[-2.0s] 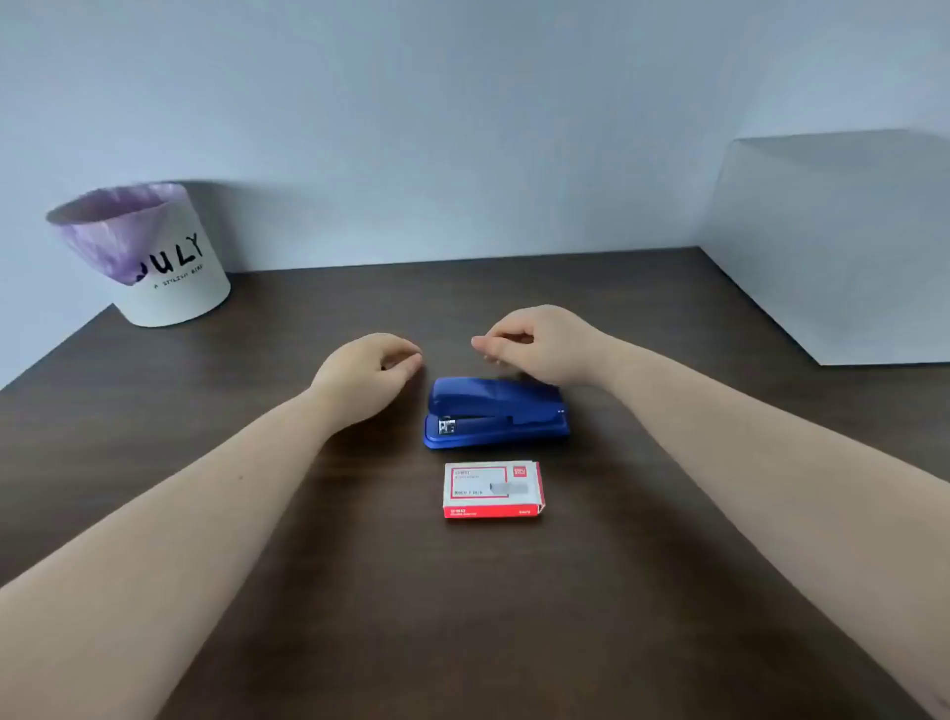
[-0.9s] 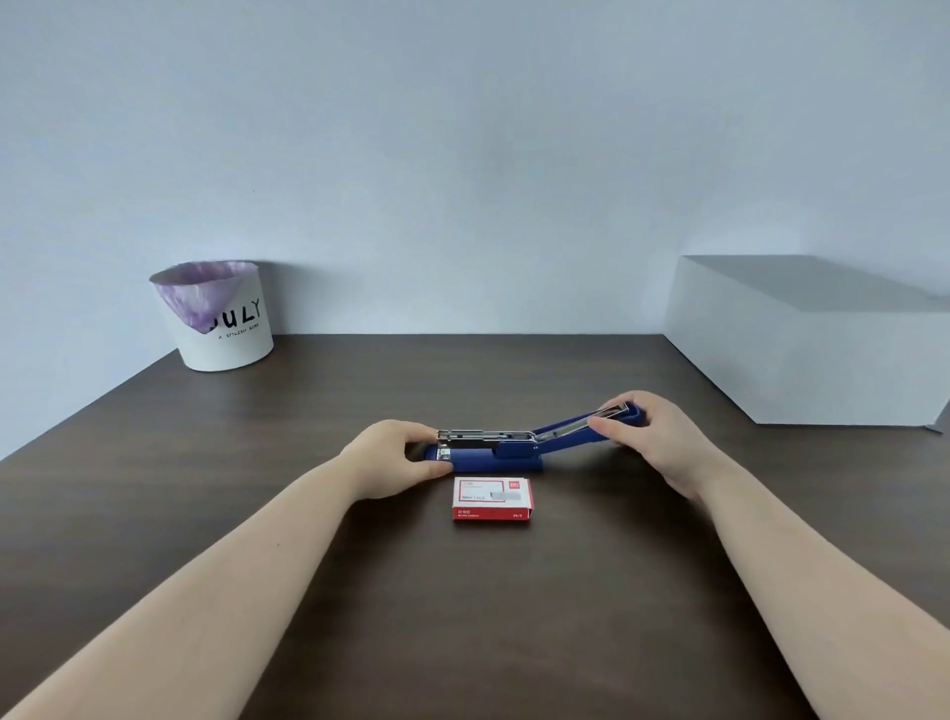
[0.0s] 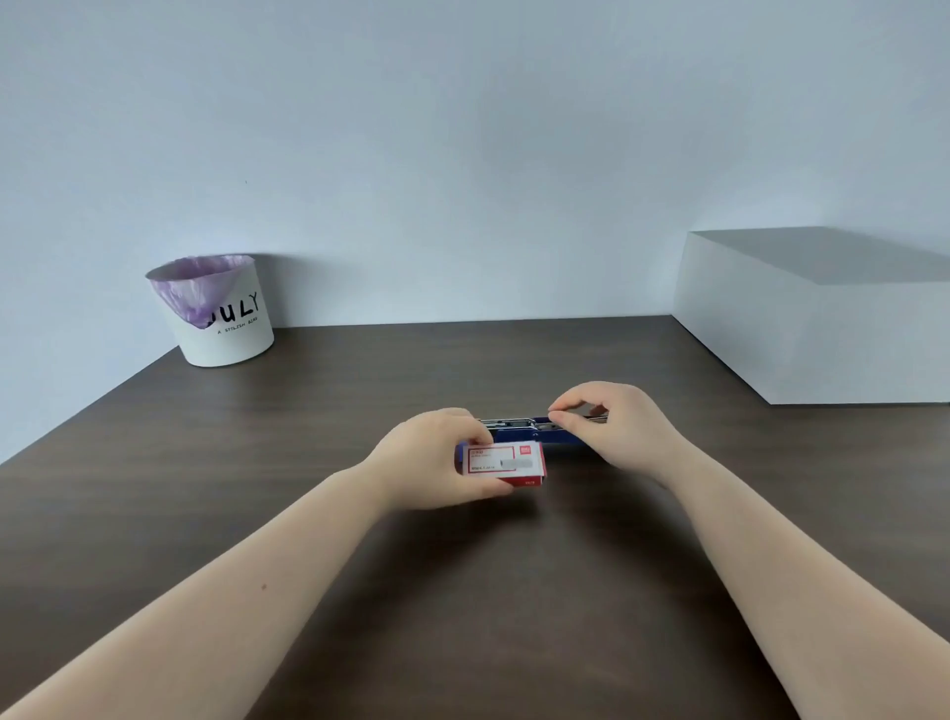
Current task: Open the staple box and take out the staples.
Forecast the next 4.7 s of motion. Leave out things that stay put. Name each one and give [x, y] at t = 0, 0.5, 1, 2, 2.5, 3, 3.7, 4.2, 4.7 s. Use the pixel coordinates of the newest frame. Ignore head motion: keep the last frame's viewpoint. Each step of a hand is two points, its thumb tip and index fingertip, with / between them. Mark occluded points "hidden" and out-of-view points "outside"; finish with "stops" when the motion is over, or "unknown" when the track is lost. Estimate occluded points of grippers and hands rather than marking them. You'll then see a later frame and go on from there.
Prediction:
red and white staple box: [503, 462] [517, 428] [495, 426] [482, 414] [485, 421] [472, 410] [479, 419] [486, 428] [497, 452]
left hand: [511, 483]/[496, 448] [525, 451]/[514, 411] [499, 445]/[494, 402] [482, 425]/[477, 389] [482, 432]/[479, 397] [467, 419]/[458, 393] [478, 429]/[467, 402] [481, 440]/[472, 410] [495, 484]/[474, 443]
right hand: [556, 412]/[547, 415] [536, 414]/[518, 407] [535, 418]/[531, 414] [531, 426]/[529, 411] [530, 420]/[528, 429] [552, 405]/[543, 395] [532, 423]/[526, 420] [527, 422]/[520, 420] [535, 418]/[523, 418]

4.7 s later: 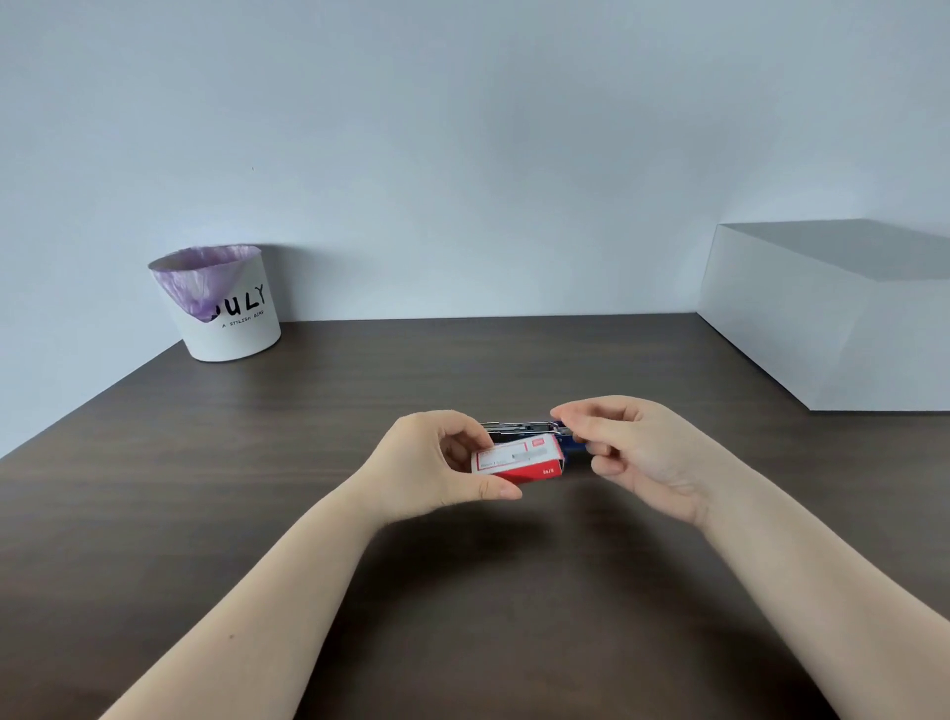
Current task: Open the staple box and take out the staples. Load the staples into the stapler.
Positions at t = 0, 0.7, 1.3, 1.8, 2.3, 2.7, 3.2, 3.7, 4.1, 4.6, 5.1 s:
blue stapler: [522, 430] [522, 430] [522, 430] [522, 430] [494, 446] stops
red and white staple box: [518, 459] [519, 502] stops
silver strip of staples: hidden [588, 419] [512, 397] [509, 395] [508, 412] [509, 418] [501, 420] [500, 425] [497, 426] [494, 426] [471, 427]
left hand: [518, 496]/[493, 450] [517, 535]/[500, 481] [516, 532]/[506, 474] [506, 510]/[493, 467] [465, 453]/[450, 427] [464, 462]/[463, 423] stops
right hand: [560, 424]/[546, 423] [573, 427]/[560, 413] [505, 411]/[493, 400] [500, 406]/[495, 401] [499, 417]/[494, 415] [499, 425]/[494, 423] [496, 418]/[490, 420] [493, 433]/[484, 412] [505, 418]/[502, 432] [513, 408]/[502, 418] [494, 416]/[481, 425]

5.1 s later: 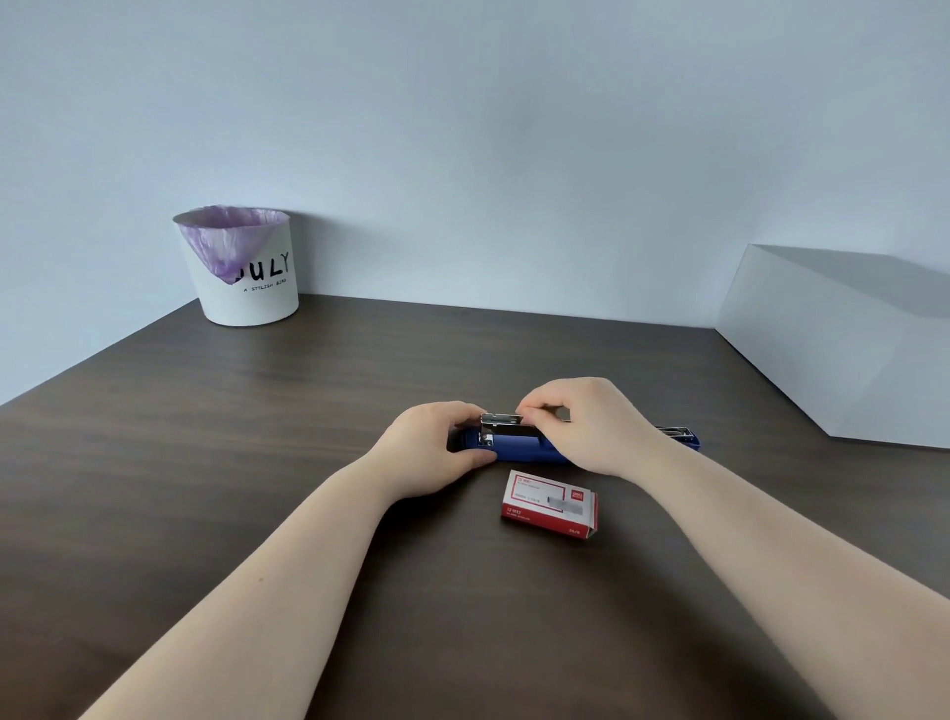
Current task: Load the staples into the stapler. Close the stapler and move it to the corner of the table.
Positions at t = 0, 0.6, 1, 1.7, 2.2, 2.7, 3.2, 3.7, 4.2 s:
blue stapler: [527, 442] [548, 441] [540, 440] [525, 431] [553, 402] [643, 362] [705, 330] [717, 328] [719, 325]
left hand: [492, 449]/[495, 419] [490, 452]/[488, 424] [485, 452]/[480, 424] [482, 436]/[481, 401] [491, 376]/[481, 394] [566, 349]/[554, 364] [585, 350]/[572, 364] stops
right hand: [530, 410]/[514, 418] [640, 464]/[641, 441] [587, 386]/[574, 328] [532, 423]/[526, 392] [566, 400]/[582, 403] [660, 361]/[675, 372] [720, 331]/[723, 331] [731, 334]/[734, 329] [725, 331]/[731, 319]

